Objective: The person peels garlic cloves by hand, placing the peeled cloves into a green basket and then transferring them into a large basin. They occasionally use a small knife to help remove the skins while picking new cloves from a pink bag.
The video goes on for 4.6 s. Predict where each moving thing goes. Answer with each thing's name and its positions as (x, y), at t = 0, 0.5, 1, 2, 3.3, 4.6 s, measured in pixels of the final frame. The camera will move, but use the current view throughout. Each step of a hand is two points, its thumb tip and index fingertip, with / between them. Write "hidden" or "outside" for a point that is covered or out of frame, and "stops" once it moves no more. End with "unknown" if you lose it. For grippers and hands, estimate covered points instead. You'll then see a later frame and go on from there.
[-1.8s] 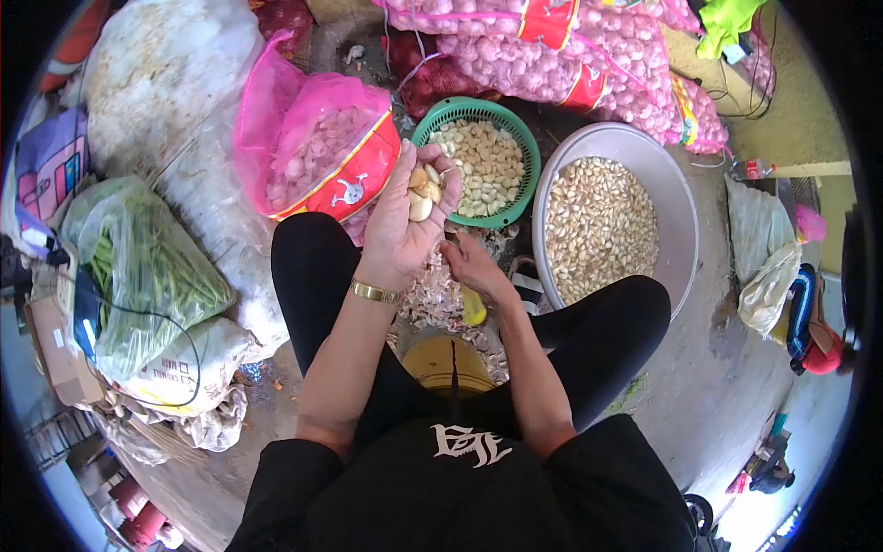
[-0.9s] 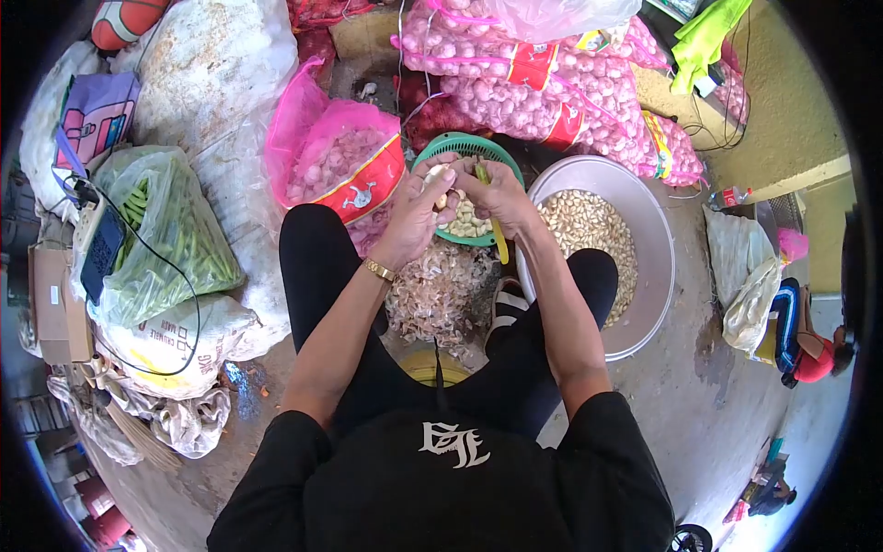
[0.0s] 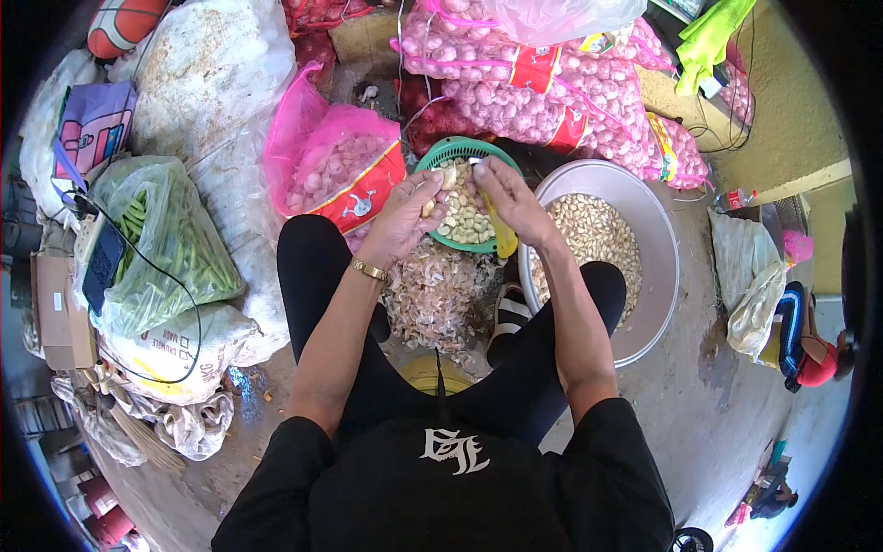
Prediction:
handful of garlic cloves: (428, 207) (440, 207) (439, 211) (446, 219) (419, 198) (431, 198)
garlic clove: (448, 178) (465, 182) (467, 196) (466, 198) (453, 197) (456, 186)
left hand: (436, 172)/(444, 180) (451, 175)/(461, 184) (456, 184)/(463, 192) (454, 183)/(462, 184) (443, 193)/(454, 181) (451, 193)/(452, 196)
right hand: (480, 163)/(474, 179) (473, 183)/(470, 176) (471, 194)/(472, 197) (471, 222)/(483, 210) (461, 204)/(455, 200) (470, 189)/(469, 179)

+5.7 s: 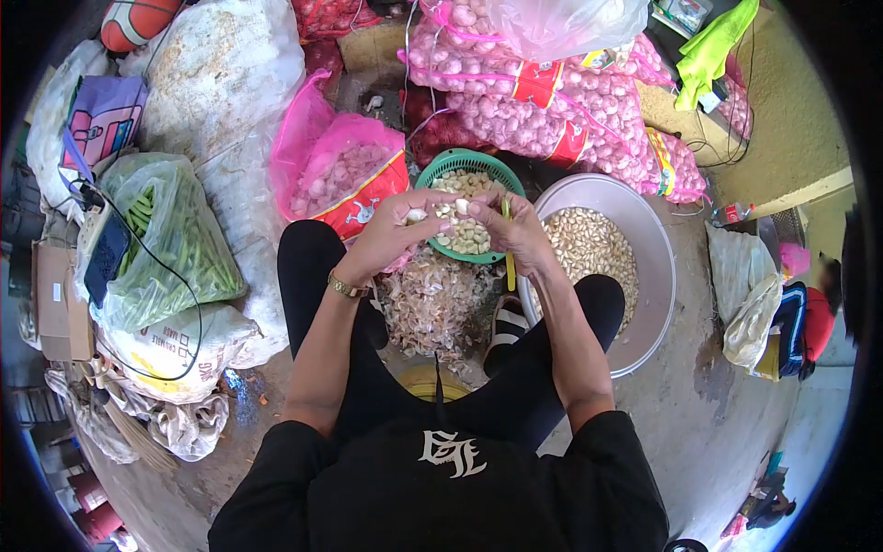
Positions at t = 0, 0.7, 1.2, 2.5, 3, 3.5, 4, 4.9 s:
small yellow-handled knife: (508, 237) (504, 226) (518, 226) (504, 214) (506, 207) (508, 220) (502, 224) (485, 219)
handful of garlic cloves: (415, 215) (410, 230) (410, 215) (429, 204) (434, 205) (437, 206) (421, 213) (444, 203)
garlic clove: (461, 206) (450, 225) (471, 205) (464, 187) (472, 190) (471, 197) (438, 176) hidden
left hand: (447, 215)/(456, 206) (440, 248)/(426, 246) (430, 187)/(436, 196) (453, 191)/(457, 183) (466, 199)/(466, 191) (465, 203)/(466, 193) (427, 174)/(440, 173) (439, 165)/(461, 171)
right hand: (471, 208)/(474, 210) (460, 218)/(465, 212) (481, 202)/(482, 201) (472, 194)/(473, 185) (478, 190)/(478, 185) (482, 190)/(478, 191) (475, 225)/(476, 220) (452, 220)/(458, 206)

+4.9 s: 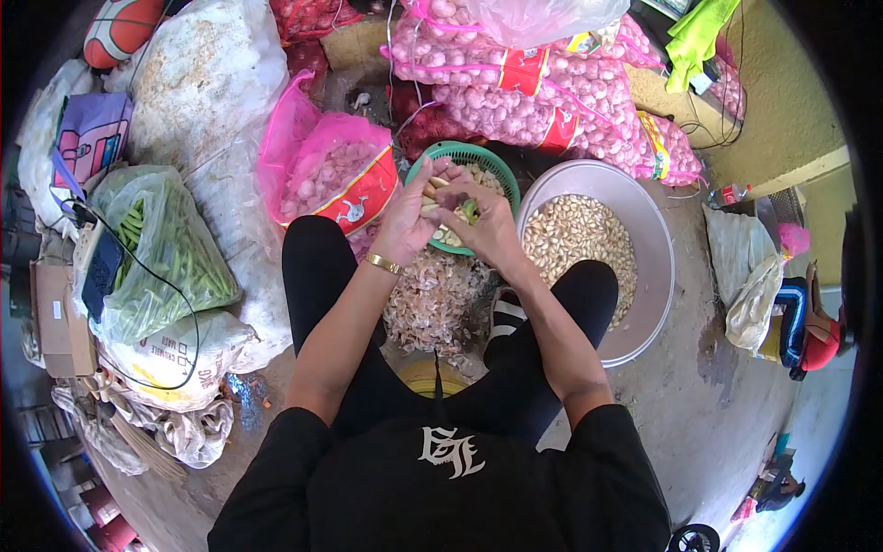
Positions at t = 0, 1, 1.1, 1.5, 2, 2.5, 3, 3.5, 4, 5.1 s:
small yellow-handled knife: (472, 211) (480, 212) (477, 209) (469, 210) (475, 200) (483, 231) (478, 243) (482, 232) (494, 210) (499, 216)
handful of garlic cloves: (430, 197) (411, 210) (413, 213) (415, 215) (421, 216) (398, 183) (383, 186) (384, 187) (395, 193) (401, 195)
garlic clove: hidden (438, 185) (440, 188) (439, 197) (446, 192) (423, 173) (424, 176) (427, 180) (439, 191) (448, 192)
left hand: (423, 159)/(446, 163) (422, 178)/(437, 176) (427, 179)/(442, 178) (430, 183)/(442, 184) (439, 186)/(446, 178) (414, 174)/(422, 156) (413, 175)/(418, 162) (417, 181)/(422, 168) (433, 190)/(434, 178) (436, 184)/(443, 181)
right hand: (438, 214)/(444, 199) (453, 190)/(457, 184) (447, 193)/(455, 184) (443, 203)/(456, 198) (454, 191)/(462, 186) (446, 246)/(441, 219) (462, 253)/(445, 235) (451, 252)/(455, 225) (456, 198)/(453, 196) (458, 193)/(451, 198)

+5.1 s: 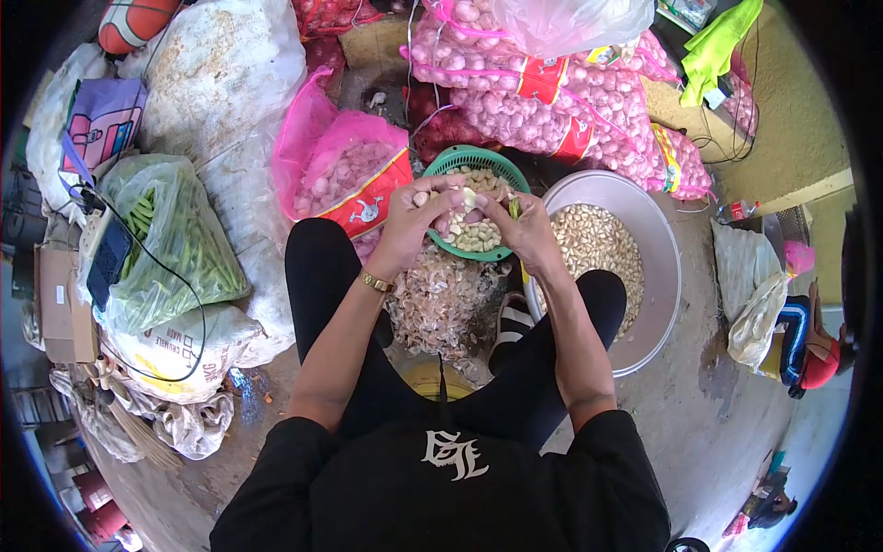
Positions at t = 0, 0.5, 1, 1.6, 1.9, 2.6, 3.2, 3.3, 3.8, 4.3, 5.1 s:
small yellow-handled knife: (517, 225) (509, 214) (515, 214) (522, 233) (500, 268) (506, 252) (501, 240) (500, 230) (517, 215) (508, 235) (492, 220)
handful of garlic cloves: (421, 199) (424, 198) (433, 196) (421, 187) (443, 176) (420, 252) (434, 243) (438, 230) (443, 209) (429, 200) (441, 206)
garlic clove: hidden hidden hidden hidden hidden hidden hidden hidden (475, 215) (464, 201) (473, 201)
left hand: (457, 190)/(464, 187) (461, 199)/(461, 193) (471, 199)/(469, 194) (461, 186)/(463, 173) (473, 163)/(475, 154) (436, 277)/(425, 269) (460, 267)/(460, 247) (462, 254)/(469, 232) (476, 216)/(486, 206) (458, 201)/(462, 194) (472, 202)/(480, 193)
right hand: (479, 200)/(471, 204) (475, 203)/(477, 193) (483, 201)/(485, 197) (495, 233)/(496, 228) (485, 276)/(480, 253) (483, 241)/(480, 220) (474, 228)/(476, 212) (469, 230)/(470, 217) (486, 204)/(483, 204) (486, 201)/(489, 209) (476, 204)/(479, 205)

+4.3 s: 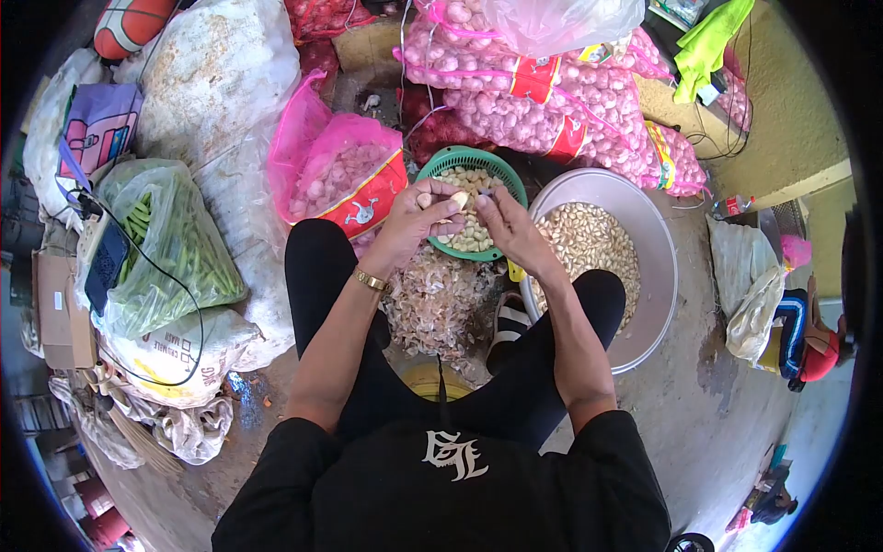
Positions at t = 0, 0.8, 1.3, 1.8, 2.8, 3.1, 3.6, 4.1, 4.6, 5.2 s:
small yellow-handled knife: (502, 233) (486, 218) (486, 221) (495, 235) (503, 212) (502, 215) (503, 225) (504, 213) (490, 211) (490, 218)
handful of garlic cloves: (424, 200) (435, 206) (424, 203) (405, 193) (429, 202) (422, 198) (419, 199) (429, 205) (441, 217) (416, 196)
garlic clove: (458, 200) (467, 200) (462, 202) (441, 188) (465, 198) (461, 197) (455, 198) (462, 203) (458, 196) (451, 195)
left hand: (452, 200)/(456, 193) (466, 202)/(474, 193) (451, 197)/(463, 189) (433, 190)/(440, 178) (459, 201)/(464, 189) (453, 192)/(460, 183) (449, 193)/(458, 184) (458, 205)/(462, 181) (449, 212)/(458, 177) (447, 195)/(450, 179)
right hand: (479, 200)/(483, 208) (470, 203)/(474, 204) (472, 220)/(485, 212) (467, 236)/(469, 223) (473, 197)/(474, 201) (473, 203)/(474, 203) (472, 229)/(475, 224) (469, 201)/(471, 200) (466, 204)/(467, 198) (465, 218)/(470, 214)

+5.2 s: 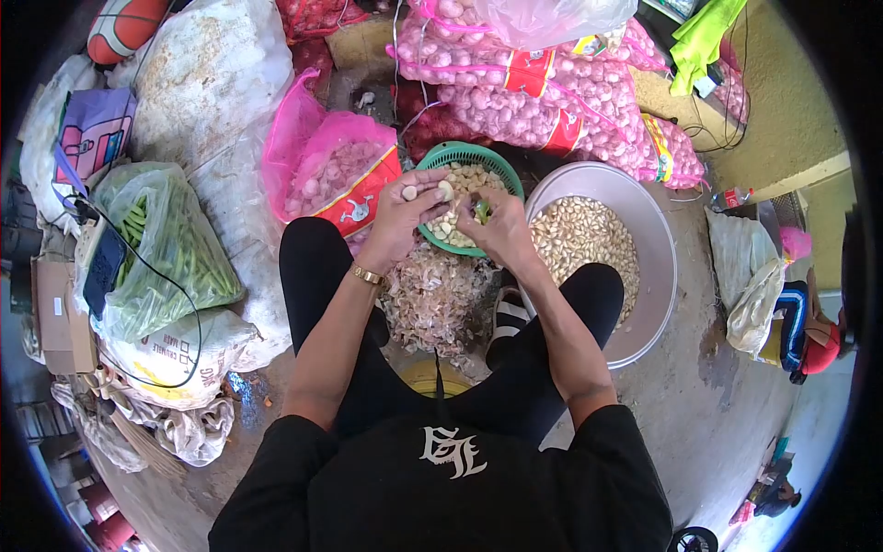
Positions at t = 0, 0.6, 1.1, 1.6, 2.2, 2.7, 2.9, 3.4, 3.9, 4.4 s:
small yellow-handled knife: (484, 213) (493, 213) (494, 203) (504, 209) (504, 217) (499, 207) stops
handful of garlic cloves: (410, 192) (404, 191) (411, 195) (415, 195) (417, 196) (425, 201) (433, 206) (427, 201) (420, 198) (420, 198)
garlic clove: (444, 190) (443, 188) (448, 197) (451, 198) (450, 194) (457, 198) (457, 199) (456, 197) (456, 206) (453, 209)
left hand: (440, 190)/(444, 174) (435, 186)/(439, 174) (443, 195)/(448, 181) (447, 195)/(448, 186) (447, 193)/(449, 183) (454, 201)/(455, 188) (454, 205)/(459, 184) (452, 201)/(456, 178) (451, 204)/(458, 176) (450, 210)/(458, 178)
right hand: (459, 213)/(464, 209) (458, 205)/(459, 194) (466, 191)/(468, 186) (470, 199)/(471, 196) (467, 197)/(468, 198) (467, 197)/(468, 193) (468, 202)/(471, 195) (471, 199)/(479, 191) (469, 199)/(469, 194) (465, 206)/(466, 200)

